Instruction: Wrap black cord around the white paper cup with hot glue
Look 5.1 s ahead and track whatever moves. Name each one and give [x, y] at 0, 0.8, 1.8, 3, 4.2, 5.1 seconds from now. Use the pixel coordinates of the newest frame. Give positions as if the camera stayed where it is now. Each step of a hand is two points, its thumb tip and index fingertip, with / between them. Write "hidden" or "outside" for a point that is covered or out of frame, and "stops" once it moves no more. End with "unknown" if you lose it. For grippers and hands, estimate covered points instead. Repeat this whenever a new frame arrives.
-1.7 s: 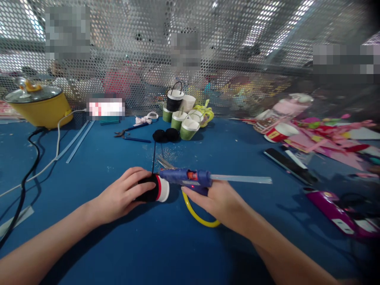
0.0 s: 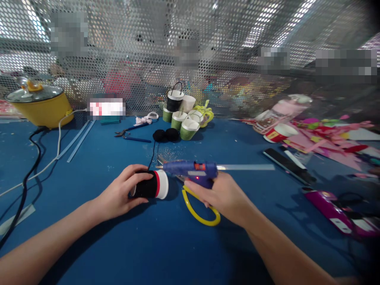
white paper cup wrapped in black cord: [150, 184] [151, 187] [155, 196] [159, 200] [157, 193] [153, 193]
blue hot glue gun: [194, 170] [195, 158] stops
black cord strand: [153, 156] [153, 156] [166, 166] [160, 164] [157, 158] [158, 161]
left hand: [146, 196]/[151, 178] [149, 199]/[153, 179] [156, 209]/[154, 181] [154, 218]/[160, 189] [150, 206]/[158, 188] [153, 199]/[151, 178]
right hand: [186, 180]/[189, 181] [166, 156]/[167, 168] [161, 152]/[166, 160] [154, 171]/[163, 177] [154, 162]/[158, 174] [163, 190]/[159, 171]

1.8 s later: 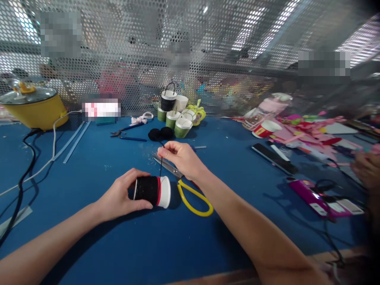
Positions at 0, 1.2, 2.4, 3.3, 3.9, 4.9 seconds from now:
black cord strand: [161, 162] [156, 161] [153, 156] [154, 158] [161, 151] [147, 159]
black yarn ball: [154, 135] [154, 135] [154, 135] [154, 135] [154, 127] [147, 127]
left hand: [153, 203]/[151, 177] [152, 211]/[156, 183] [147, 200]/[154, 183] [150, 194]/[148, 174] [152, 196]/[150, 175] [153, 205]/[152, 177]
right hand: [157, 149]/[161, 156] [150, 167]/[159, 173] [150, 159]/[154, 170] [159, 185]/[155, 168] [150, 113]/[149, 119] [142, 166]/[149, 172]

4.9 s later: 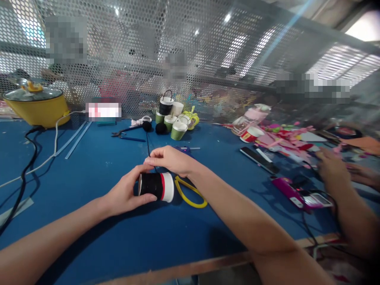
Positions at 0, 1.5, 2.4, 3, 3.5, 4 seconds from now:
white paper cup wrapped in black cord: [156, 186] [149, 175] [147, 175] [148, 175] [149, 177] [150, 178]
blue hot glue gun: [185, 150] [188, 158] [188, 175] [188, 175] [190, 173] [191, 171]
left hand: [153, 195]/[152, 170] [149, 184]/[150, 164] [147, 181]/[148, 163] [147, 183]/[149, 163] [146, 186]/[151, 165] [145, 189]/[153, 169]
right hand: [144, 160]/[150, 166] [182, 167]/[180, 169] [191, 179]/[179, 185] [192, 180]/[180, 185] [189, 180]/[183, 185] [193, 179]/[183, 181]

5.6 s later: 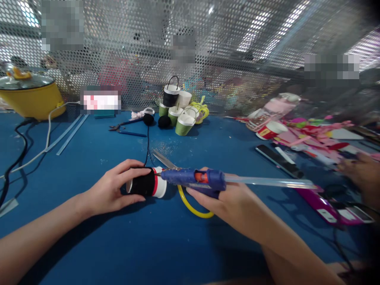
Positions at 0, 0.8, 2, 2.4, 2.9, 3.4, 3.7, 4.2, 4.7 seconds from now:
white paper cup wrapped in black cord: [147, 182] [145, 178] [150, 188] [149, 184] [150, 187] [151, 188] [150, 185] [152, 195] [155, 198]
blue hot glue gun: [197, 179] [195, 186] [191, 173] [193, 147] [184, 149] [195, 154] stops
black cord strand: [148, 147] [148, 147] [148, 147] [148, 147] [148, 147] [150, 154] [164, 160] [164, 163] [161, 164]
left hand: [141, 193]/[150, 171] [145, 187]/[147, 164] [142, 198]/[153, 182] [142, 195]/[152, 175] [143, 199]/[153, 178] [146, 202]/[156, 179] [147, 195]/[149, 167] [149, 206]/[151, 178] [150, 216]/[156, 181]
right hand: [200, 186]/[186, 189] [193, 190]/[185, 195] [187, 181]/[181, 180] [190, 157]/[192, 158] [186, 149]/[189, 156] [144, 162]/[147, 165] [160, 151]/[165, 157] [159, 151]/[166, 159] [154, 159]/[161, 166]

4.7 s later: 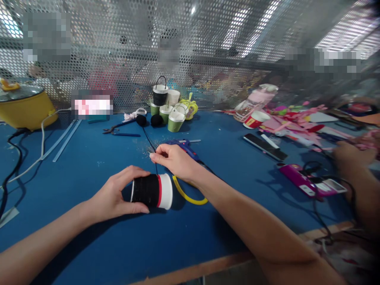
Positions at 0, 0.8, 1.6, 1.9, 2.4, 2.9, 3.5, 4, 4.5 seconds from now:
white paper cup wrapped in black cord: [152, 191] [152, 189] [149, 179] [148, 177] [148, 184] [150, 187] [146, 178] [142, 172] [141, 171]
blue hot glue gun: [183, 146] [183, 146] [183, 146] [183, 146] [183, 146] [182, 143] [181, 141] [185, 158] [184, 168]
black cord strand: [156, 159] [151, 155] [147, 151] [146, 146] [144, 149] [138, 144] stops
left hand: [149, 208]/[151, 175] [147, 208]/[151, 175] [146, 197]/[147, 167] [145, 192]/[145, 163] [146, 196]/[149, 165] [148, 200]/[153, 175] [143, 190]/[146, 170] [141, 183]/[143, 163] [140, 182]/[142, 161]
right hand: [148, 156]/[156, 162] [147, 164]/[156, 168] [151, 149]/[155, 160] [156, 179]/[150, 161] [157, 161]/[146, 157] [160, 130]/[154, 142] [187, 151]/[187, 143] [179, 168]/[181, 174] [182, 174]/[178, 179]

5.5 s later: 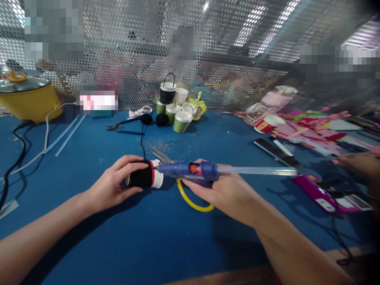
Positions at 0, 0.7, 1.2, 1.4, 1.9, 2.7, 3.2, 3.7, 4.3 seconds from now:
left hand: [141, 184]/[148, 167] [140, 185]/[149, 171] [141, 187]/[151, 177] [141, 188]/[152, 179] [141, 188]/[152, 179] [141, 186]/[150, 174] [142, 187]/[149, 171] [143, 186]/[149, 168] [144, 184]/[146, 163]
right hand: [189, 181]/[182, 181] [194, 180]/[185, 180] [192, 177]/[183, 177] [186, 173]/[183, 176] [186, 175]/[183, 177] [189, 176]/[184, 178] [189, 176]/[182, 177] [193, 180]/[184, 182] [191, 185]/[181, 186]

